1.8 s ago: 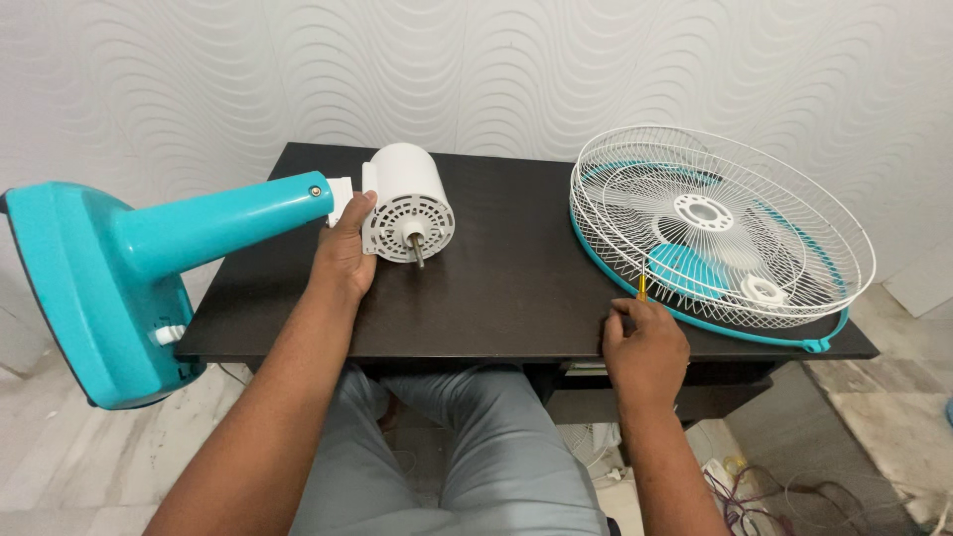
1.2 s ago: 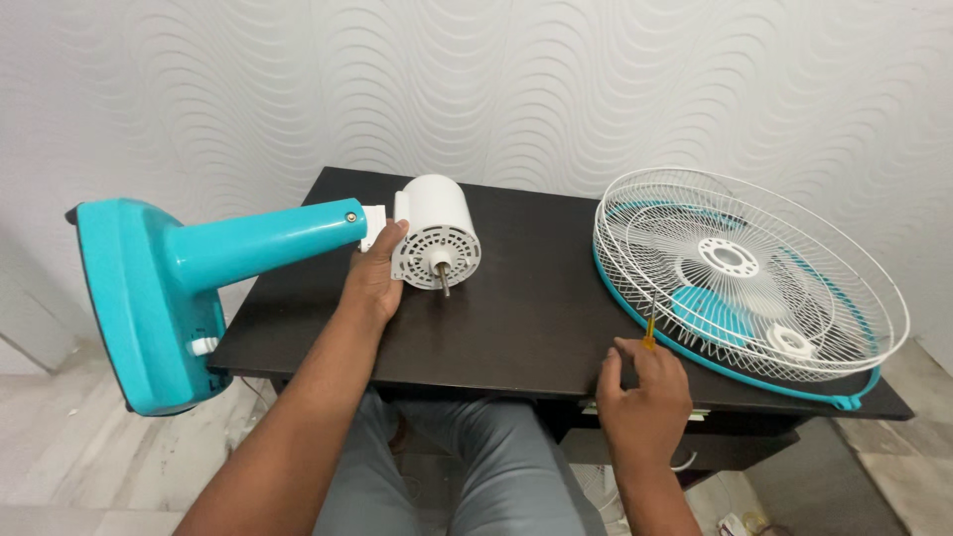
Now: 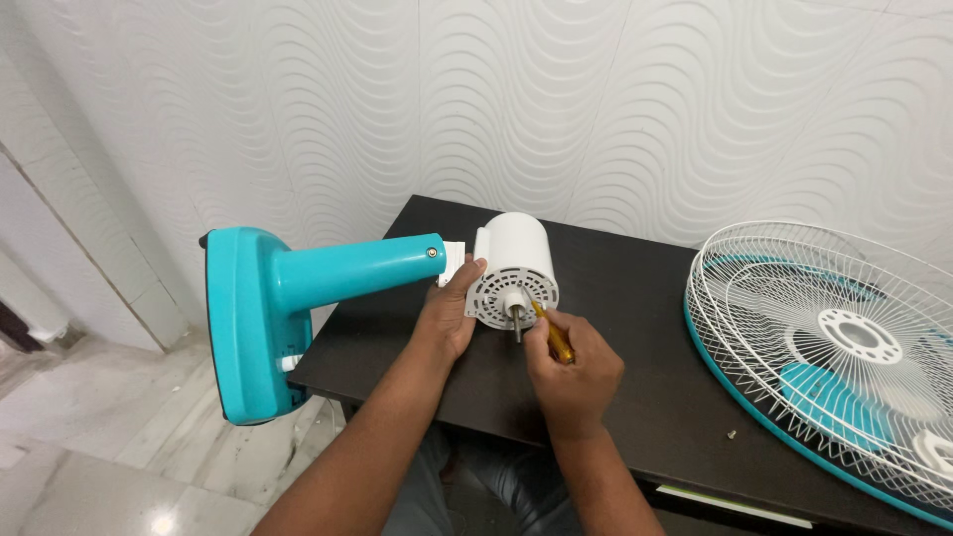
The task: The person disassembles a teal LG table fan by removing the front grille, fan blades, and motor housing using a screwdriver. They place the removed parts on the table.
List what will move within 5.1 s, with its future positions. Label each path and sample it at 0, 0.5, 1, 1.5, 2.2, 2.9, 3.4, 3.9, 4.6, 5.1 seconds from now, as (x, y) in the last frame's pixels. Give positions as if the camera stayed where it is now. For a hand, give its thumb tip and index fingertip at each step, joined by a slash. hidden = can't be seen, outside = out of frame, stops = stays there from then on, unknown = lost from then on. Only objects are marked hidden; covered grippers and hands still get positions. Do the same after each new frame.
right hand: (541, 318)/(548, 312) (537, 315)/(544, 311) (532, 319)/(536, 317) (528, 322)/(535, 316) (534, 318)/(539, 328) (530, 317)/(540, 322) stops

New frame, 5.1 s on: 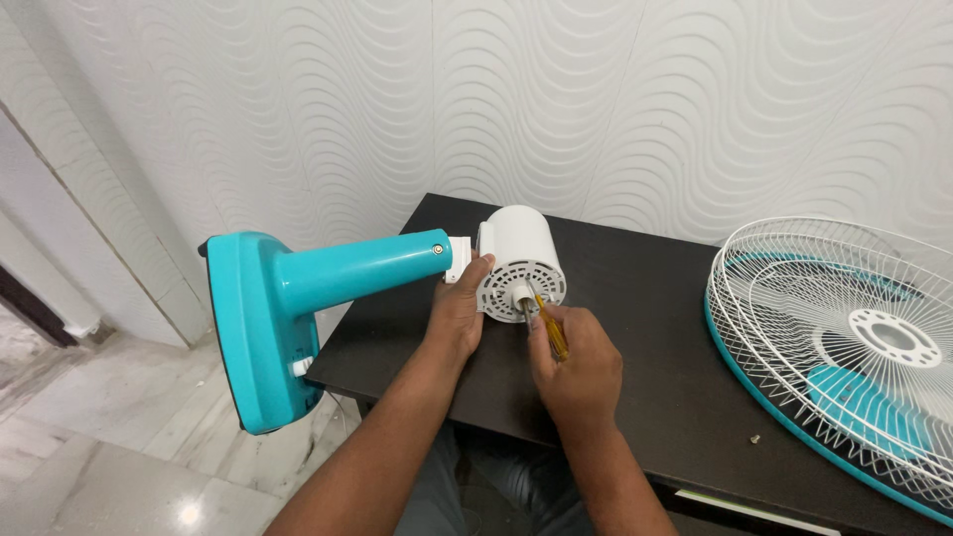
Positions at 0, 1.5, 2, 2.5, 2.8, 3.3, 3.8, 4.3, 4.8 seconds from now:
teal fan stand with white motor: (368, 265) (368, 266) (368, 266) (374, 260) (374, 255) (365, 264) (385, 249) (410, 246) (416, 241)
yellow screwdriver: (549, 322) (546, 317) (549, 321) (558, 323) (556, 325) (552, 316) (575, 341) (572, 372) (577, 367)
left hand: (489, 259)/(484, 252) (488, 260)/(481, 251) (491, 258)/(480, 245) (493, 259)/(484, 245) (497, 257)/(489, 237) (500, 259)/(473, 230) (526, 260)/(516, 232) (538, 286)/(541, 269) (535, 281)/(545, 281)
right hand: (536, 317)/(550, 312) (536, 316)/(550, 311) (540, 321)/(549, 313) (550, 316)/(554, 317) (551, 315)/(555, 316) (550, 307)/(551, 312) (574, 328)/(577, 331) (566, 358)/(576, 357) (562, 359)/(569, 351)

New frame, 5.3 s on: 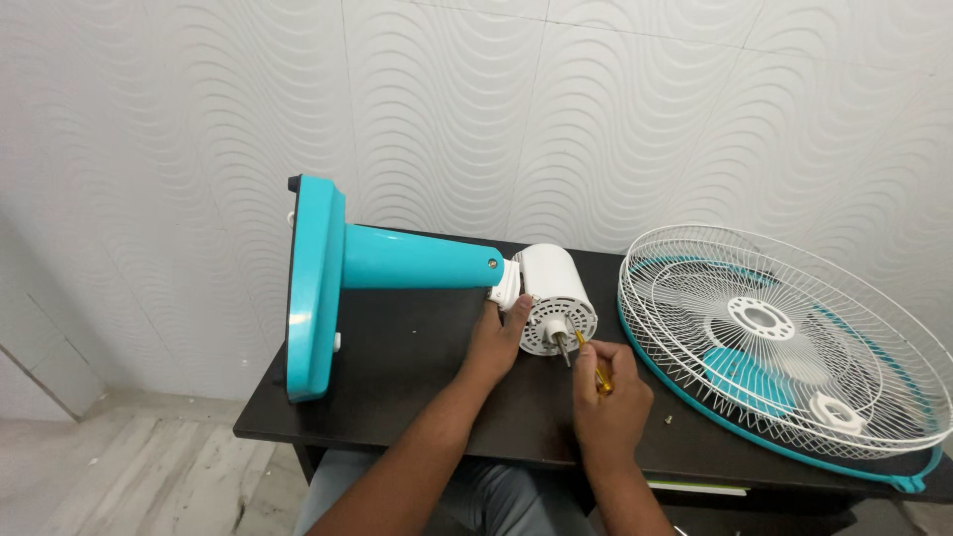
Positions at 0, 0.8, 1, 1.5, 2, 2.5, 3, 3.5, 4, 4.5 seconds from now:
left hand: (527, 298)/(511, 288) (527, 305)/(507, 318) (531, 305)/(515, 324) (526, 346)/(527, 254) (521, 357)/(523, 262) (510, 359)/(530, 264) stops

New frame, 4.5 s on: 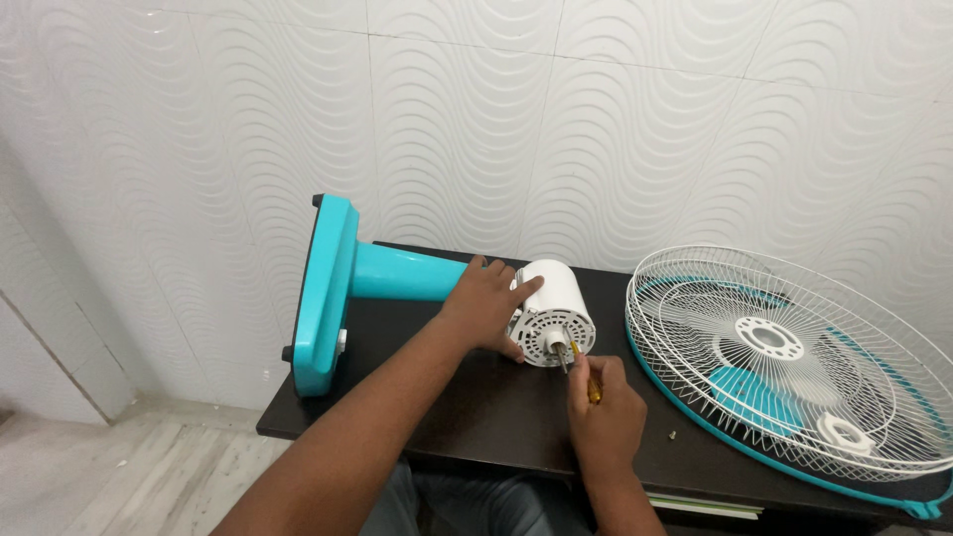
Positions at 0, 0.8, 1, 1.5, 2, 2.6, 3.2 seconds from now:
yellow screwdriver: (584, 369) (581, 368) (586, 364) (586, 365) (581, 369) (618, 350) (599, 317)
right hand: (579, 361)/(587, 364) (571, 362)/(578, 348) (579, 356)/(588, 356) (577, 355)/(588, 347) (569, 359)/(572, 350) (582, 344)/(587, 348) (561, 327)/(573, 334)

